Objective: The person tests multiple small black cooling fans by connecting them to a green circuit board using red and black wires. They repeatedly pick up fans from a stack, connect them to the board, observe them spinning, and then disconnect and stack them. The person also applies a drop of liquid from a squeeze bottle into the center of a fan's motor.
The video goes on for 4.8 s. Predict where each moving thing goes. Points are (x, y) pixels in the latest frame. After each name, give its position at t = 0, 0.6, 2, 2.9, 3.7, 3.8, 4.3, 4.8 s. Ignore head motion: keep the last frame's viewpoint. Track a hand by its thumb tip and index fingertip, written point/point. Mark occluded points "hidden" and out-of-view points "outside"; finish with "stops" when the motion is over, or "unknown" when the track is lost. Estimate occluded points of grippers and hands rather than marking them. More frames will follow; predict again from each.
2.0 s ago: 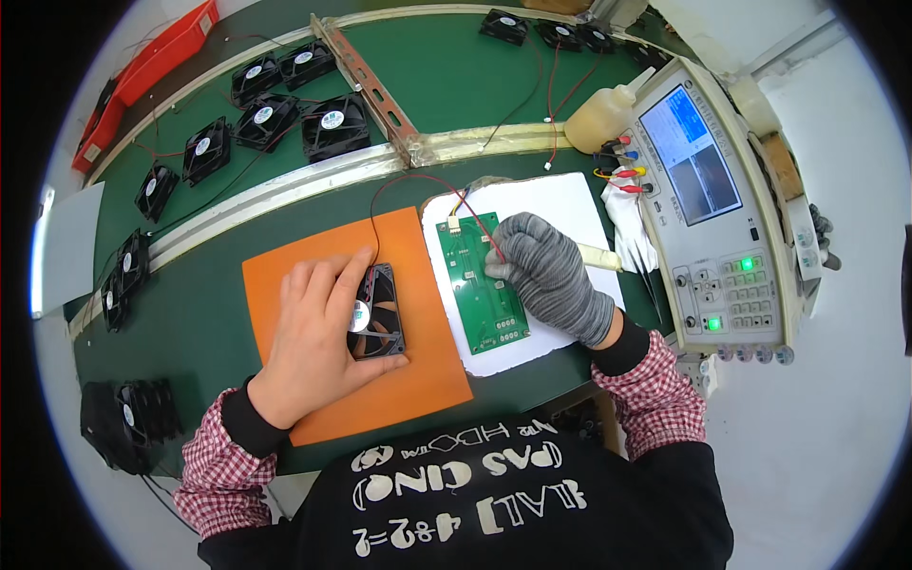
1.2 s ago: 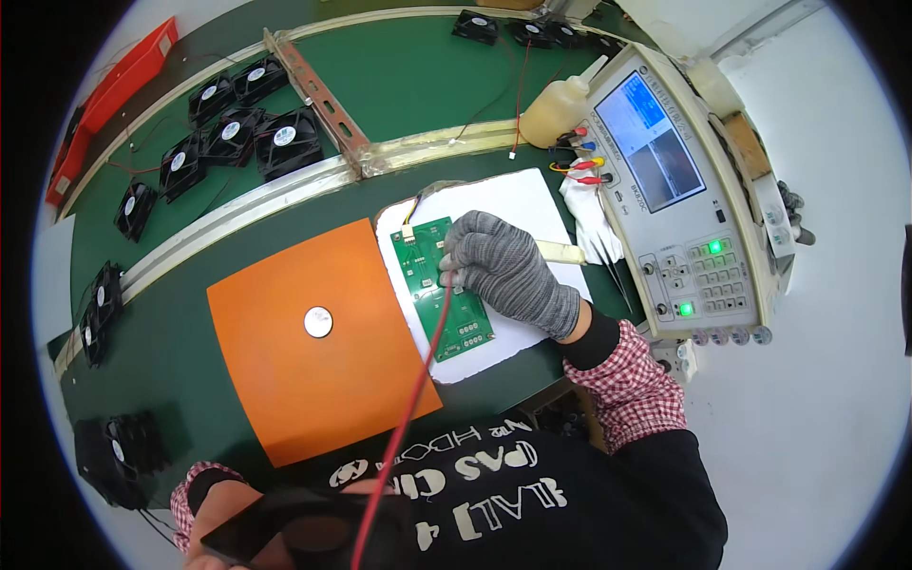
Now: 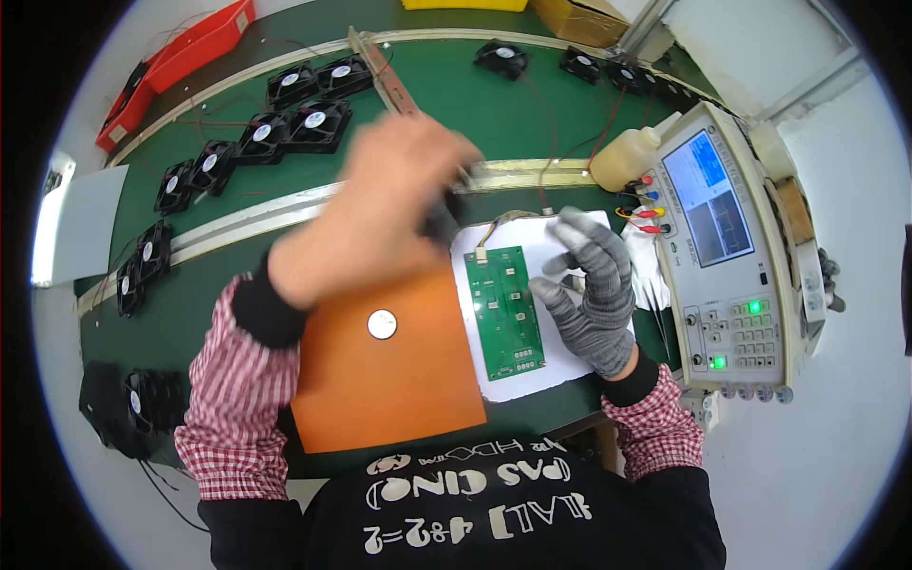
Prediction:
black cooling fan: (439, 207) (354, 303) (474, 102) (527, 65) stops
black cooling fan: (316, 125) (316, 125) hidden (341, 344) (382, 344) (379, 346) (388, 364) (330, 537)
left hand: (434, 233)/(474, 159) (338, 333)/(383, 313) (448, 167)/(456, 50) (326, 377)/(369, 318) (328, 316)/(364, 285) (372, 369)/(373, 284) (393, 385)/(399, 336) outside/(353, 437)
right hand: (536, 282)/(560, 232) (512, 296)/(513, 284) (508, 305)/(518, 294) (538, 309)/(520, 276) (502, 304)/(510, 287) (499, 309)/(509, 288) (499, 309)/(520, 294) (497, 308)/(513, 296)

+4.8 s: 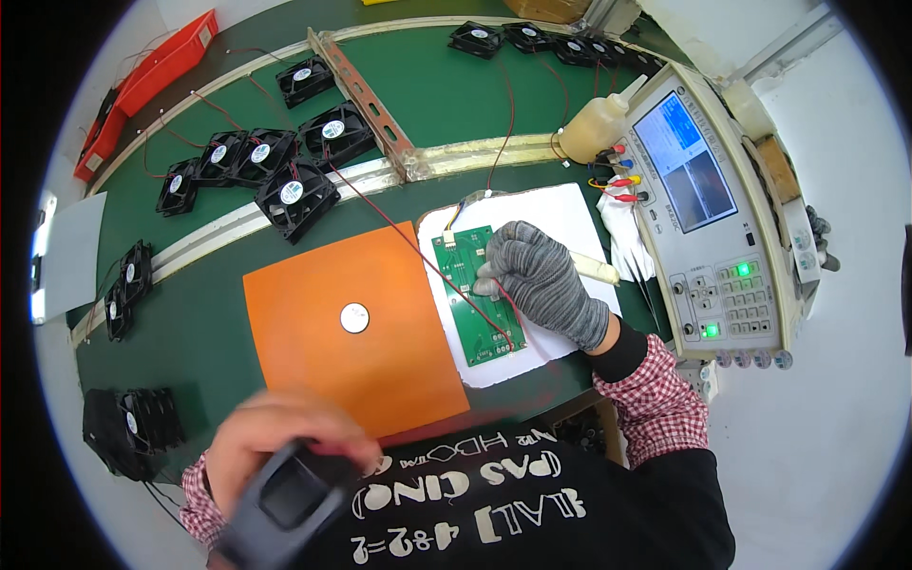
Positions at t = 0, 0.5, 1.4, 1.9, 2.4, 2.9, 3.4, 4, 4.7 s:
black cooling fan: (289, 506) (448, 47) (448, 47) (448, 47) (448, 47) hidden hidden hidden hidden
black cooling fan: (338, 135) (345, 132) (370, 335) (377, 333) (255, 504) (475, 83) (548, 63) stops
black cooling fan: (296, 201) (296, 201) (296, 201) (296, 201) (296, 201) (296, 201) (335, 270) (371, 324) (379, 322)
left hand: (283, 563)/(321, 411) (344, 158)/(342, 94) (383, 344)/(360, 274) (392, 382)/(394, 278) (321, 516)/(373, 446) (435, 157)/(404, 40) (411, 404)/(434, 303) (402, 385)/(358, 296) (396, 374)/(390, 259)
right hand: (481, 289)/(497, 276) (503, 258)/(513, 224) (489, 272)/(487, 263) (492, 294)/(473, 271) (490, 285)/(482, 266) (500, 264)/(499, 256) (469, 342)/(464, 251) (493, 272)/(489, 259) (487, 281)/(489, 267)

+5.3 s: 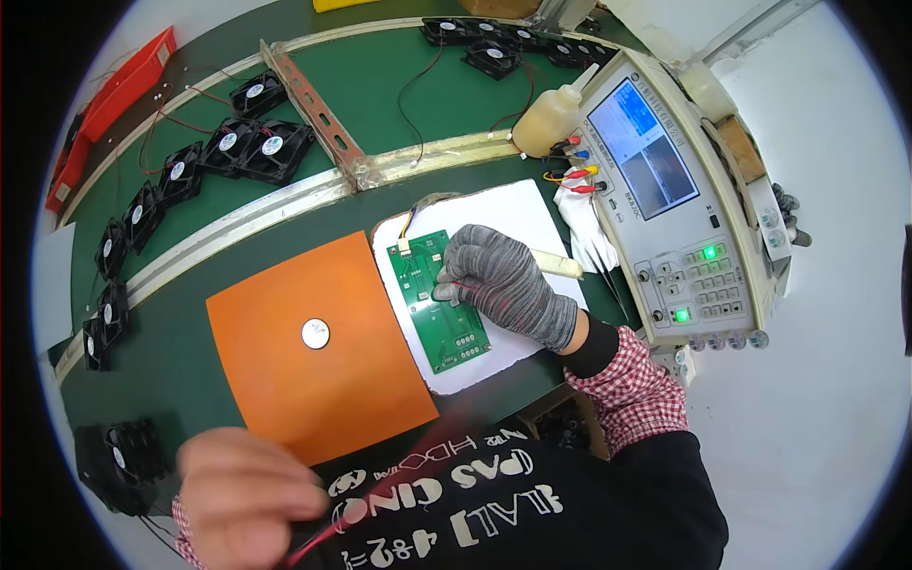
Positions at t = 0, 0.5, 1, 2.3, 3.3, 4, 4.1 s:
black cooling fan: (378, 329) (431, 315) (445, 31) (445, 31) (445, 31) hidden hidden
black cooling fan: (275, 151) (275, 151) (373, 250) (328, 346) (485, 31) stops
black cooling fan: (231, 147) (231, 147) (231, 147) (231, 147) (261, 150) (302, 333) (316, 345)
left hand: outside/(271, 518) (429, 368)/(384, 214) (338, 306)/(337, 310) (350, 375)/(326, 282) (285, 181)/(278, 109) (272, 328)/(301, 298) (293, 345)/(327, 321)
right hand: (442, 295)/(453, 281) (449, 288)/(451, 279) (454, 299)/(435, 256) (453, 292)/(439, 289) (461, 265)/(465, 230) (455, 277)/(454, 263) (452, 280)/(452, 267)

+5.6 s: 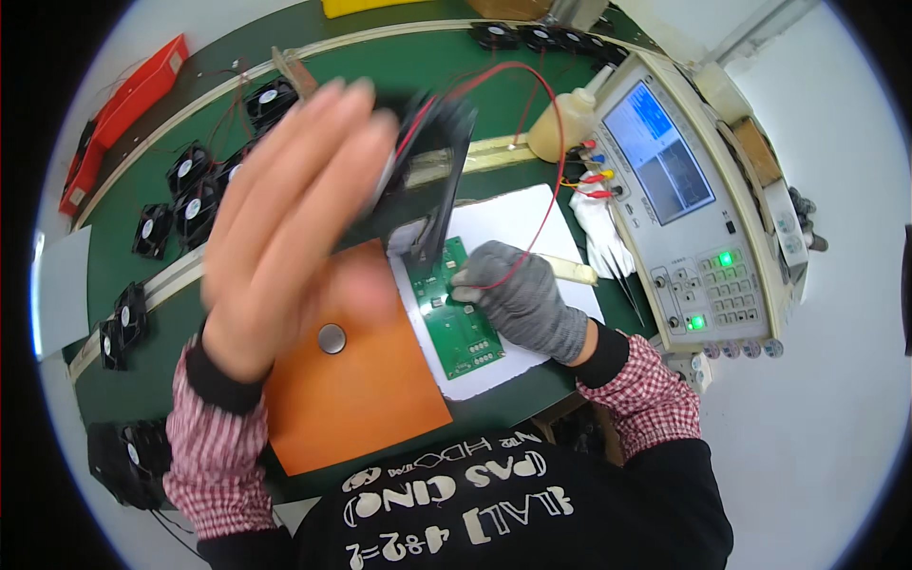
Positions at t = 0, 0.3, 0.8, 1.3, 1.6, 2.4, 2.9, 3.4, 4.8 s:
black cooling fan: (406, 171) (454, 38) (454, 38) (454, 38) (454, 38) (454, 38) (454, 38) (454, 38) hidden
black cooling fan: hidden (295, 143) (233, 291) (331, 345) (336, 357) (276, 494) (454, 48) stops
black cooling fan: (172, 224) (172, 224) (172, 224) (172, 224) (172, 224) (172, 224) (292, 158) (218, 290) (350, 344)
left hand: (397, 264)/(353, 107) (316, 161)/(285, 109) (255, 337)/(278, 305) (317, 359)/(310, 286) (367, 388)/(337, 299) (305, 451)/(205, 404) (321, 185)/(300, 114) (261, 326)/(239, 254) (384, 399)/(351, 285)
right hand: (461, 295)/(467, 285) (473, 286)/(477, 270) (490, 289)/(474, 274) (454, 305)/(467, 282) (447, 308)/(473, 284) (448, 304)/(473, 282) (460, 284)/(477, 248) (470, 312)/(461, 281) (476, 287)/(461, 280)

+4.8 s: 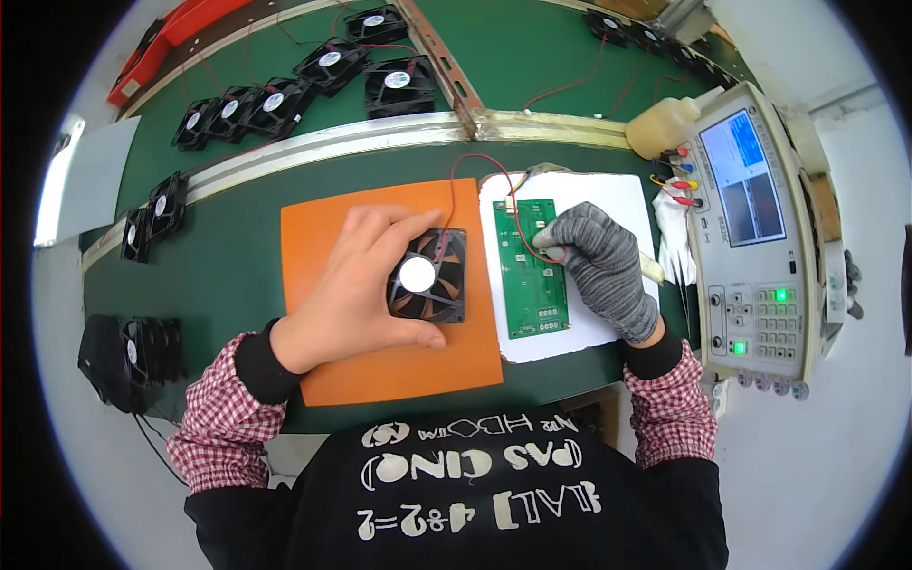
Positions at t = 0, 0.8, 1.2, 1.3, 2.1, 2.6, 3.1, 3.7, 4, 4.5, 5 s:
black cooling fan: (425, 275) (395, 488) (380, 414) (468, 300) (574, 16) (574, 16) (574, 16) (574, 16) (574, 16) (574, 16) hidden
black cooling fan: (399, 85) (399, 85) (399, 85) (399, 85) (245, 140) (422, 273) (389, 470) (557, 98) (603, 28) stops
black cooling fan: (279, 105) (279, 105) (279, 105) (279, 105) (279, 105) (279, 105) (279, 105) (352, 83) (385, 76) (232, 121) (336, 201)
left hand: (438, 343)/(440, 215) (351, 483)/(410, 404) (321, 363)/(287, 306) (439, 250)/(399, 137) (295, 188)/(267, 91) (436, 335)/(439, 220) (398, 447)/(401, 379) (505, 167)/(482, 11) (406, 101)/(395, 91) (247, 199)/(244, 192) (311, 259)/(318, 256)
right hand: (555, 253)/(545, 242) (547, 256)/(539, 242) (545, 258)/(537, 247) (548, 260)/(543, 249) (581, 237)/(571, 223) (549, 258)/(546, 245) (556, 262)/(540, 255) (558, 256)/(551, 247) (561, 245)/(579, 200) (592, 242)/(573, 221) (572, 262)/(552, 237)

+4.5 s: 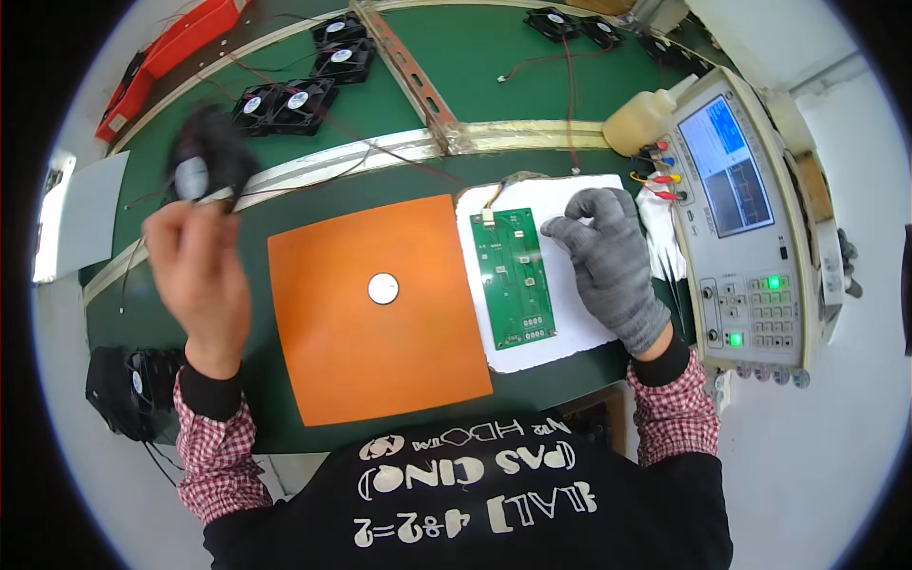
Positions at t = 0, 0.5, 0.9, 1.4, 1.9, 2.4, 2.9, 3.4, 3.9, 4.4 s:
black cooling fan: (208, 164) (312, 231) (395, 294) (409, 312) (376, 468) (511, 26) stops
black cooling fan: (302, 105) (302, 105) (302, 105) (302, 105) (302, 105) (370, 95) (455, 326) (352, 286) (117, 380) (122, 388)
left hand: (230, 236)/(226, 230) (296, 289)/(301, 286) (378, 354)/(377, 327) (402, 345)/(405, 292) (334, 465)/(292, 419) (386, 132)/(370, 123) (399, 364)/(403, 363) (380, 325)/(328, 247) (140, 395)/(99, 352) (183, 309)/(134, 262)
right hand: (572, 248)/(550, 228) (552, 270)/(528, 248) (529, 260)/(527, 246) (529, 271)/(532, 255) (514, 270)/(519, 255) (528, 258)/(537, 224) (507, 339)/(496, 246) (471, 400)/(428, 391) (508, 351)/(483, 345) (499, 349)/(474, 342)

